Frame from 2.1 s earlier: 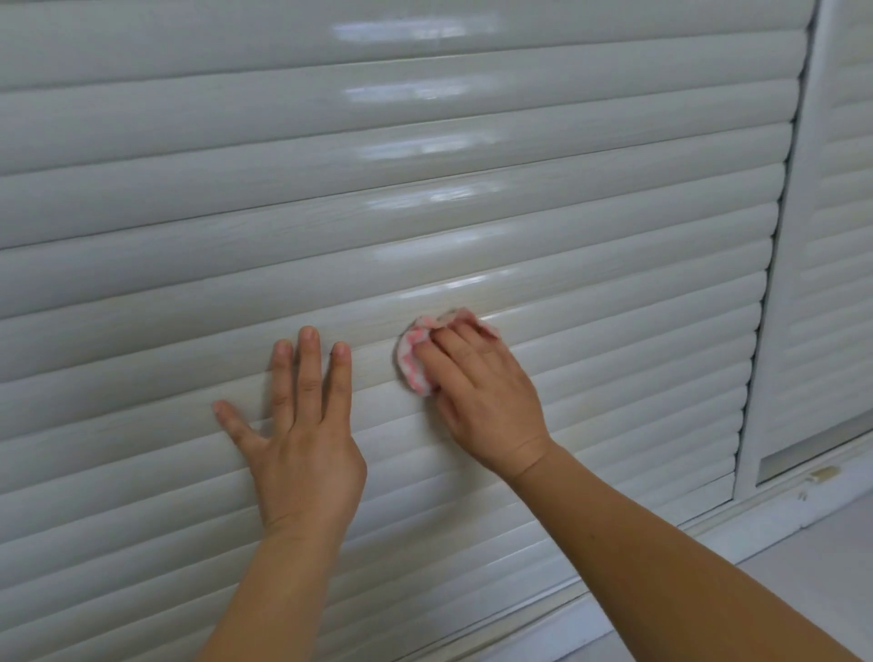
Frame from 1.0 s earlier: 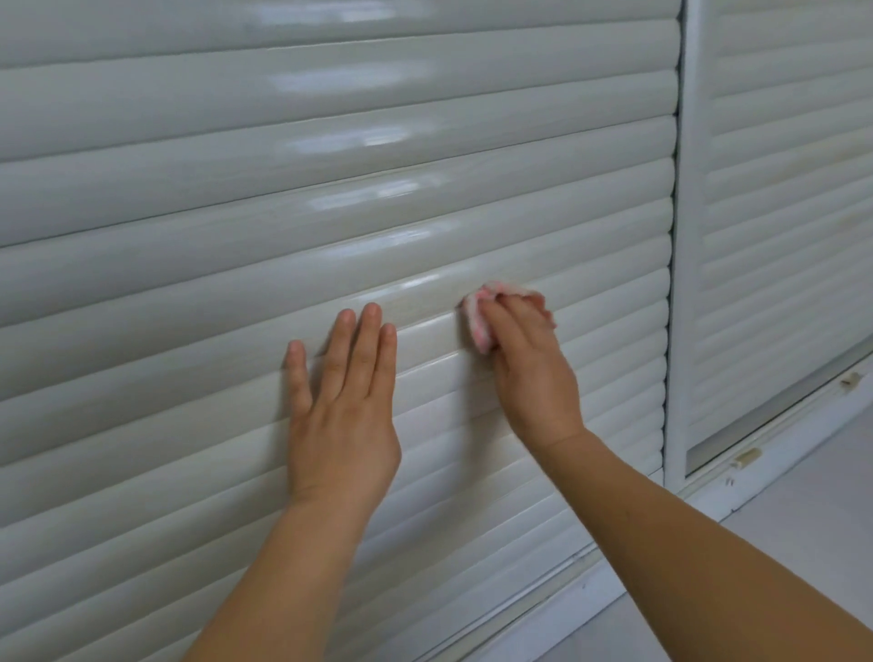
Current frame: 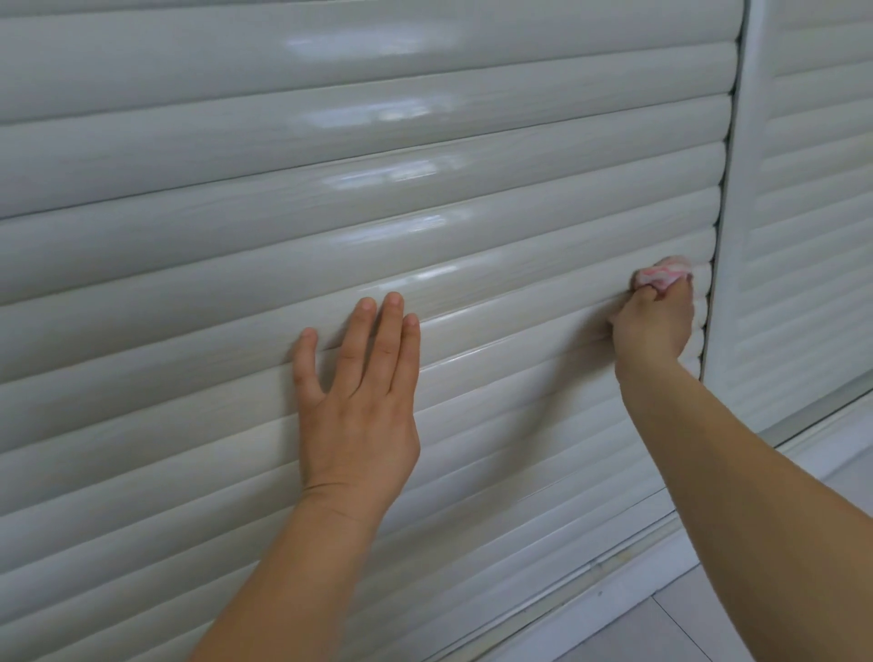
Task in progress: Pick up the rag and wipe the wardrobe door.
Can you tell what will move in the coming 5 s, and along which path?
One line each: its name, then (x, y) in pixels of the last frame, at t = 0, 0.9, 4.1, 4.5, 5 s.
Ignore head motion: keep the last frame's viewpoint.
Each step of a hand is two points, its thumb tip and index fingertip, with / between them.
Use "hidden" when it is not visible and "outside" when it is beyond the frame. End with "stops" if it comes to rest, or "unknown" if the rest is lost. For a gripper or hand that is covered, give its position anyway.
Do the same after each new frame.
pink and white rag: (662, 276) (611, 377) (449, 518) outside (530, 480)
left hand: (372, 389)/(393, 316) (371, 413)/(391, 348) (365, 534)/(369, 464) (383, 546)/(378, 472) (411, 538)/(424, 503)
right hand: (652, 292)/(635, 277) (621, 372)/(628, 354) (427, 508)/(417, 473) (396, 584)/(391, 576) (518, 469)/(529, 454)

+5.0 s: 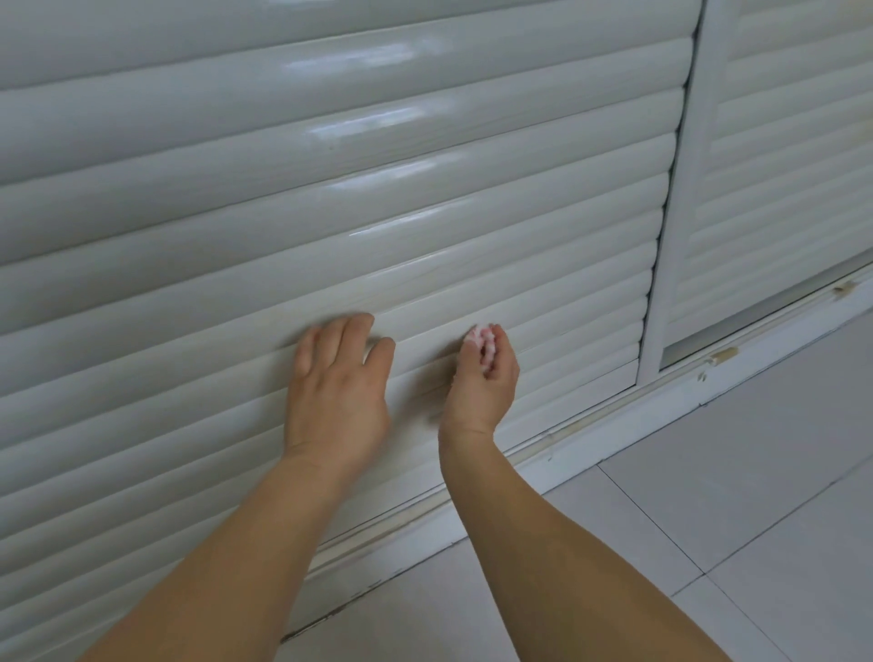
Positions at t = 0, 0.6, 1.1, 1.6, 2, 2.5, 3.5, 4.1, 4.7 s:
pink and white rag: (482, 345) (478, 349) (616, 295) (482, 356) (325, 426) (256, 405) (93, 385) outside outside
left hand: (362, 383)/(378, 362) (390, 383)/(396, 358) (391, 383)/(399, 346) (335, 401)/(354, 361) (222, 479)/(239, 417) (137, 506)/(164, 433) outside/(27, 469) outside outside
right hand: (471, 336)/(481, 322) (468, 339)/(482, 334) (601, 298)/(612, 293) (470, 367)/(485, 345) (317, 439)/(312, 419) (265, 399)/(257, 376) (96, 397)/(90, 369) outside outside

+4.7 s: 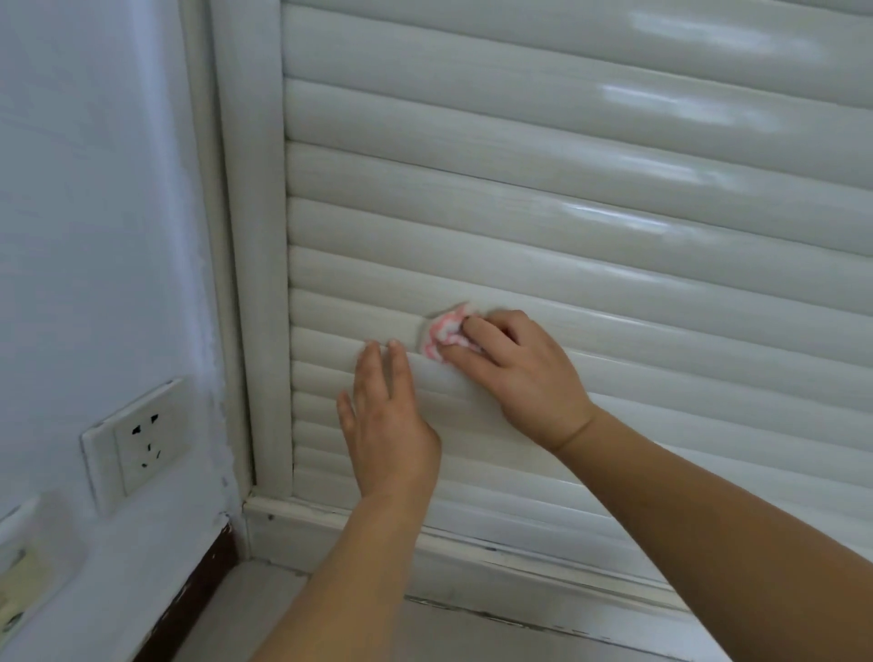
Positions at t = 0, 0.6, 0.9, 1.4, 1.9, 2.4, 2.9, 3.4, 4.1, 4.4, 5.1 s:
pink and white rag: (449, 332) (569, 349) (465, 294) (455, 308) (451, 292) (340, 273) (303, 289) (339, 378) (398, 413) (510, 433) (520, 425)
left hand: (392, 416)/(384, 335) (405, 412)/(375, 335) (402, 412)/(371, 337) (422, 411)/(379, 341) (410, 411)/(374, 336) (379, 416)/(381, 338) (316, 408)/(290, 356) (309, 418)/(274, 356) (334, 419)/(306, 342) (319, 433)/(301, 343) (338, 429)/(299, 350)
right hand: (472, 339)/(453, 329) (585, 364)/(567, 340) (477, 312)/(458, 278) (470, 319)/(453, 303) (473, 302)/(451, 284) (359, 296)/(354, 283) (335, 312)/(305, 287) (364, 380)/(345, 372) (416, 428)/(408, 416) (540, 450)/(503, 428) (558, 442)/(515, 421)

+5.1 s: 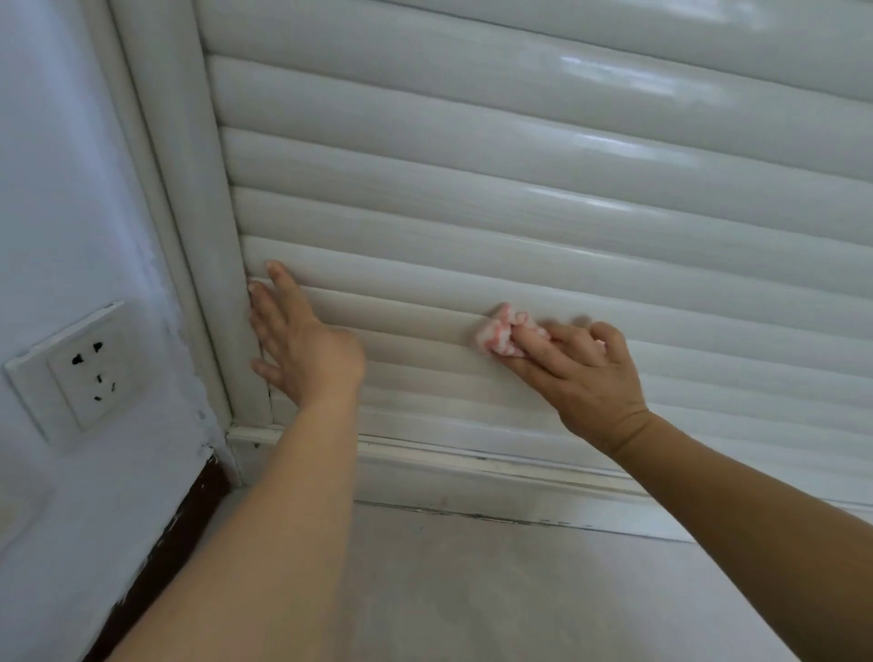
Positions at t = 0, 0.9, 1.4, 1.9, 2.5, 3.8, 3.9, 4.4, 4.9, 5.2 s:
pink and white rag: (509, 333) (422, 387) (469, 398) (458, 409) (393, 397) (495, 340) (498, 334) (701, 400) (610, 426) (589, 415)
left hand: (313, 349)/(259, 265) (328, 363)/(299, 281) (313, 367)/(293, 286) (303, 369)/(291, 291) (274, 384)/(268, 316) (441, 370)/(466, 311) (476, 359)/(503, 312) (450, 399)/(487, 314) (483, 402)/(491, 314) (581, 386)/(604, 345)
right hand: (549, 347)/(504, 329) (446, 408)/(428, 389) (496, 423)/(462, 391) (485, 430)/(453, 402) (413, 416)/(386, 387) (468, 376)/(457, 365) (476, 372)/(471, 352) (703, 412)/(699, 398) (610, 427)/(609, 407) (584, 422)/(597, 410)

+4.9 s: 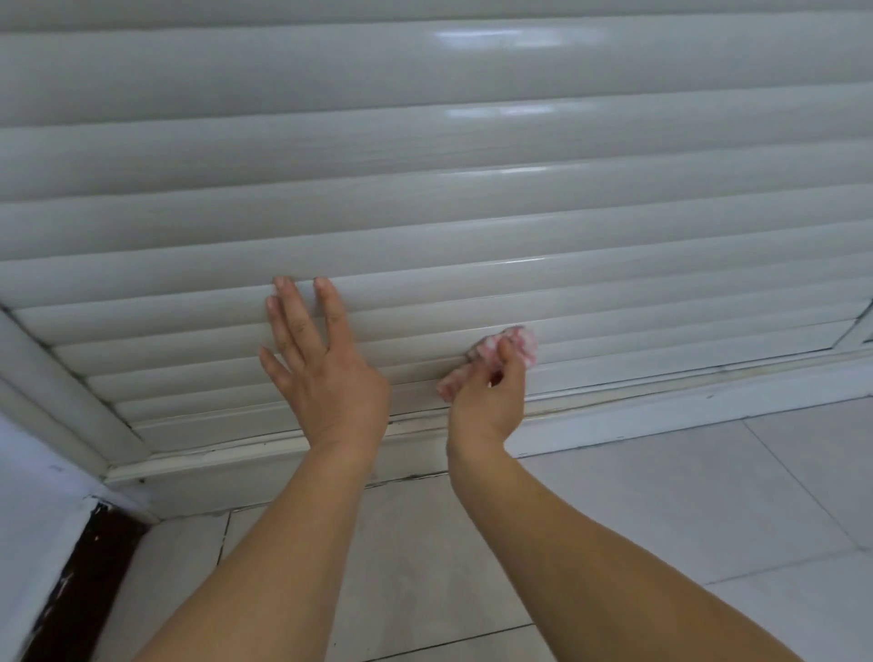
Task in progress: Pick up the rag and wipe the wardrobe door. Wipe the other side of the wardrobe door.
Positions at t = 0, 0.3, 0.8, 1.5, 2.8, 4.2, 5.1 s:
pink and white rag: (491, 356) (464, 352) (637, 330) (658, 280) (848, 273) outside hidden
left hand: (343, 371)/(313, 278) (424, 328)/(437, 277) (438, 372)/(445, 291) (588, 325)/(605, 265) (777, 276)/(770, 235) outside unknown
right hand: (491, 358)/(485, 338) (464, 360)/(468, 345) (680, 326)/(631, 323) (664, 287)/(681, 260) (840, 280)/(856, 251) outside unknown

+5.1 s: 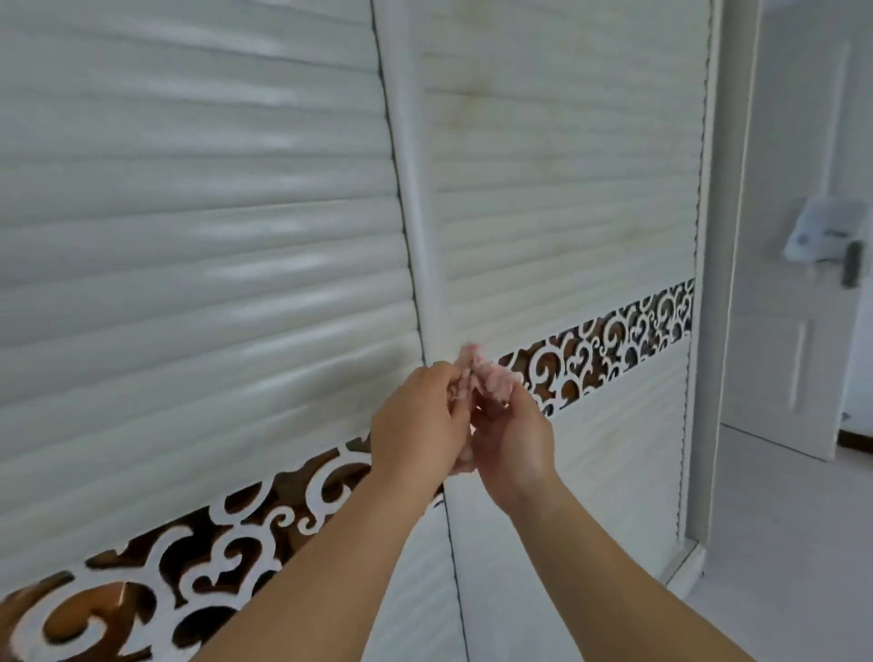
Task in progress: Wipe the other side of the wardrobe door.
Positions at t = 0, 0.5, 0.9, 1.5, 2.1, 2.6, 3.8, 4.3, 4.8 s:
pink and white rag: (484, 381) (505, 214) (517, 123) outside outside outside outside outside outside
left hand: (473, 377)/(465, 373) (492, 215)/(505, 237) (489, 154)/(481, 106) (449, 6)/outside outside outside outside outside outside
right hand: (493, 380)/(467, 374) (507, 213)/(500, 212) (510, 128)/(534, 91) outside outside outside outside outside outside

